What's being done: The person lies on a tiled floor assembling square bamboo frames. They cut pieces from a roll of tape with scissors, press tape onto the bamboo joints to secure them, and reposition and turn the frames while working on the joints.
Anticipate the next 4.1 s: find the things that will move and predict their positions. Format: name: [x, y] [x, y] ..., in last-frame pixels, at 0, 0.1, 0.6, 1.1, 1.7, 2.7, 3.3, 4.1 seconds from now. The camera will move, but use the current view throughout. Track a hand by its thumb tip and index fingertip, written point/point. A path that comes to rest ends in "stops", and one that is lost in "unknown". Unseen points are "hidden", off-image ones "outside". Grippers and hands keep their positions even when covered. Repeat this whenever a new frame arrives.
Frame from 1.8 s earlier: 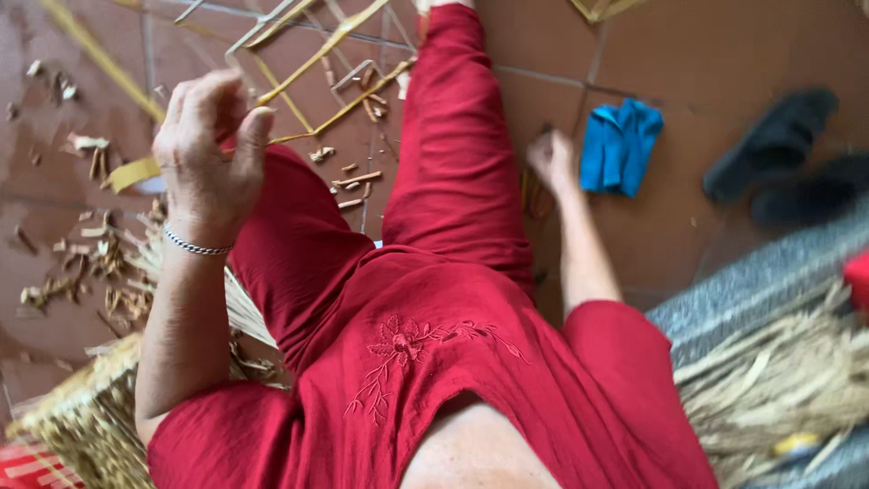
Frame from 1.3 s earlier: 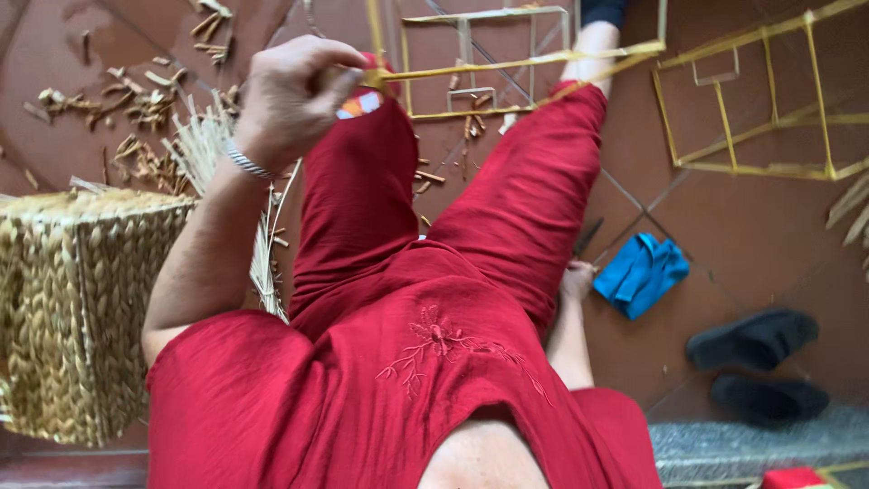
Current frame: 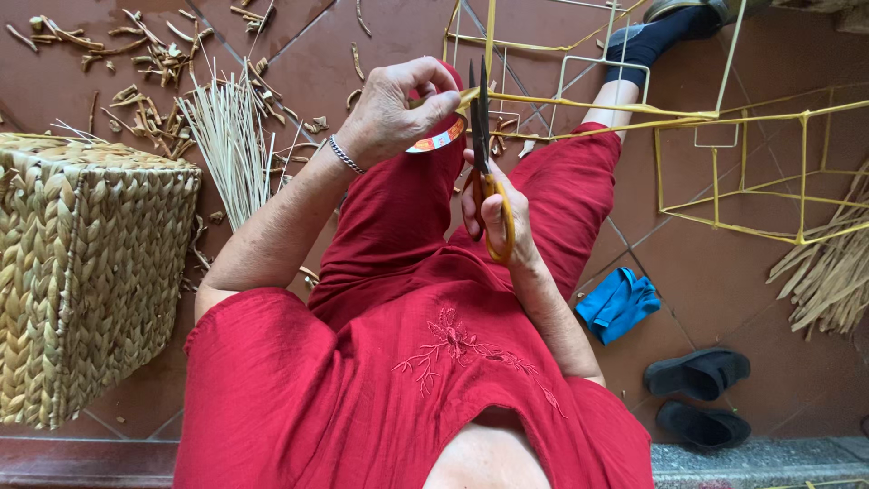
orange-handled scissors: [485, 170] [484, 167] [551, 218] [644, 281] [596, 294] hidden hidden [612, 290]
roll of yellow tape: [434, 129] [434, 130] [452, 136] [420, 19] [513, 175] hidden [429, 142] [556, 193]
box frame partly wrapped in yellow tape: [584, 65] [583, 66] [604, 61] [608, 71] [642, 102] [532, 60] [558, 65] [592, 122]
left hand: [454, 98]/[450, 94] [454, 99]/[450, 95] [462, 116]/[458, 112] [464, 75]/[481, 71] [505, 165]/[503, 160] outside [436, 126]/[435, 116] [563, 205]/[573, 186]
right hand: [497, 204]/[469, 153] [491, 201]/[469, 150] [523, 248]/[542, 183] [623, 270]/[630, 269] [568, 281]/[583, 285] [687, 103]/[727, 70] [628, 101]/[649, 83] [580, 197]/[593, 195]

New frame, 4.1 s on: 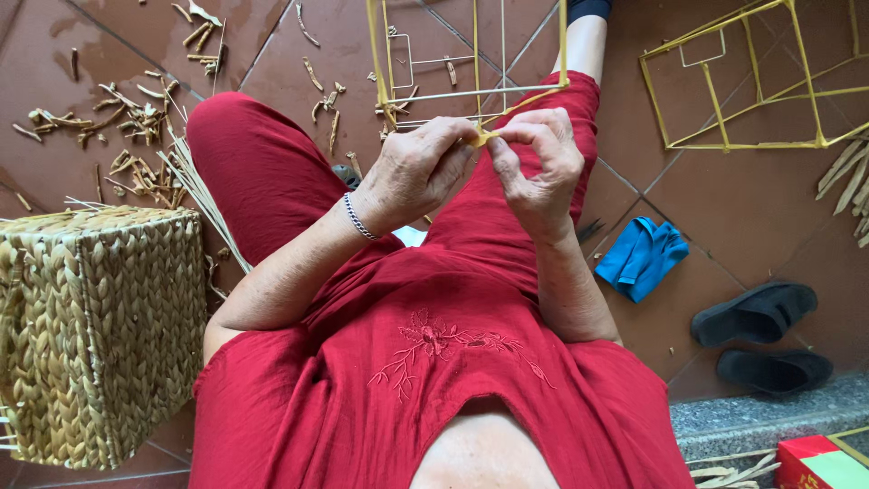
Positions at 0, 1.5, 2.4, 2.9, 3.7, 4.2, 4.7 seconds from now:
roll of yellow tape: [462, 143] [486, 130] [323, 106] [312, 99] [345, 83] [367, 73] [358, 69]
box frame partly wrapped in yellow tape: [468, 54] [461, 38] [442, 48] [450, 51] [472, 40] [476, 36] [477, 59]
left hand: [471, 154]/[472, 130] [476, 166]/[467, 150] [364, 100]/[327, 107] [371, 103]/[378, 92] [417, 92]/[411, 84] [448, 95]/[431, 90] [432, 86]/[413, 89]
right hand: [493, 140]/[504, 134] [560, 80]/[587, 92] [539, 83]/[564, 98] [542, 88]/[530, 77] [569, 32]/[574, 14] [553, 65]/[566, 61] [654, 110]/[666, 99]

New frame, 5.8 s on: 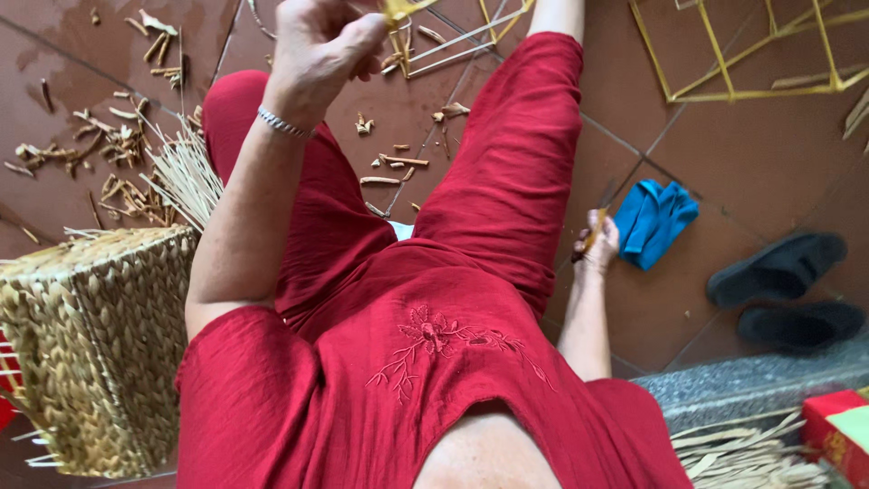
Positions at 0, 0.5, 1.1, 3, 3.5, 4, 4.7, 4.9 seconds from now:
orange-handled scissors: [592, 232] [493, 147] [422, 71] [578, 185] hidden hidden hidden hidden
roll of yellow tape: hidden [361, 28] [337, 4] hidden hidden [287, 3] [401, 121] [411, 132]
box frame partly wrapped in yellow tape: [455, 24] outside outside hidden [391, 25] [408, 26] [401, 30] [401, 30]
left hand: [378, 12]/[381, 21] outside outside unknown
right hand: [592, 206]/[605, 211] [516, 187]/[474, 130] [425, 113]/[413, 56] [614, 102]/[621, 92] [461, 16]/[453, 24] outside [428, 114]/[430, 102] [435, 119]/[435, 115]

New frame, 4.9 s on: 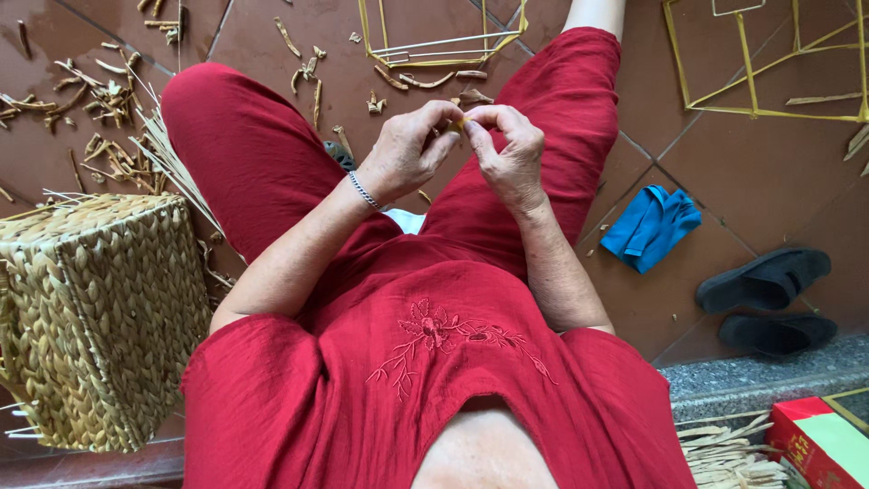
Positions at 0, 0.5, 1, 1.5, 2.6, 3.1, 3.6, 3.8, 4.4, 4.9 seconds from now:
roll of yellow tape: [445, 130] [446, 104] [450, 73] [419, 78] hidden [317, 45] hidden hidden hidden hidden
box frame partly wrapped in yellow tape: [441, 20] [441, 20] [451, 10] [449, 15] [441, 18] [443, 19] [459, 7] [467, 3] outside outside
left hand: [458, 136]/[458, 105] [463, 116]/[464, 95] [485, 75]/[476, 63] [440, 79]/[441, 76] [374, 53]/[373, 34] [388, 47]/[382, 44] [431, 50]/[414, 46] [436, 49]/[420, 45] [447, 56]/[434, 53] [446, 53]/[426, 54]
right hand: [471, 119]/[472, 115] [530, 50]/[533, 58] [533, 27]/[538, 33] [529, 25]/[545, 25] [513, 33]/[509, 27] [509, 33]/[513, 31] outside [555, 1]/outside outside [546, 20]/[534, 13]

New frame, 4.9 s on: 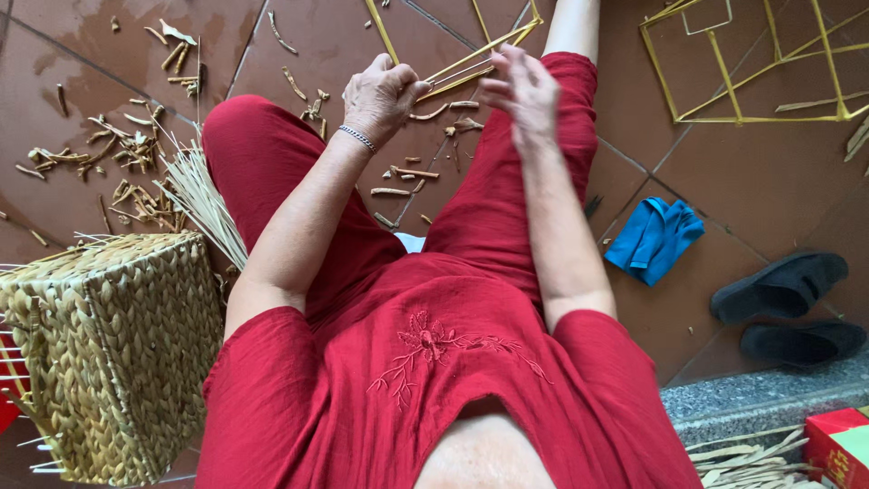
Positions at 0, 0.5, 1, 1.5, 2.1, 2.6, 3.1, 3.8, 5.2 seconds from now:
orange-handled scissors: [591, 211] [580, 229] [584, 224] [582, 170] [430, 143] [426, 137] [628, 146] [585, 229] hidden
roll of yellow tape: hidden hidden hidden [386, 102] [383, 112] [387, 123] [395, 120] [401, 119] hidden
box frame partly wrapped in yellow tape: [448, 33] [446, 66] [449, 55] [447, 41] [447, 28] [452, 35] [452, 35] [444, 29] [460, 4]
left hand: [431, 81]/[413, 84] [401, 87]/[394, 59] [396, 88]/[395, 90] [389, 80]/[389, 79] [388, 81]/[384, 84] [391, 95]/[389, 99] [411, 112]/[407, 107] [397, 72]/[393, 77] unknown
right hand: [520, 44]/[509, 40] [582, 226]/[575, 236] [574, 226]/[579, 221] [595, 204]/[570, 153] [441, 157]/[434, 134] [424, 155]/[425, 122] [618, 168]/[632, 135] [566, 220]/[568, 220] outside

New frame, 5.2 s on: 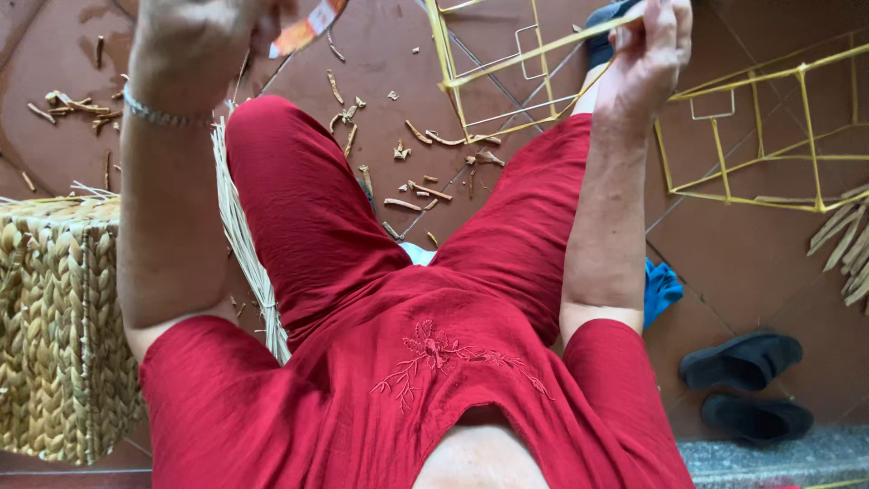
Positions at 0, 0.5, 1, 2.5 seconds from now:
roll of yellow tape: hidden [433, 130] [466, 137] [385, 52]
box frame partly wrapped in yellow tape: [523, 54] [539, 64] [540, 57] [505, 55]
right hand: [659, 2]/[649, 16] [668, 81]/[698, 71] [473, 139]/[481, 120] [576, 29]/[583, 41]

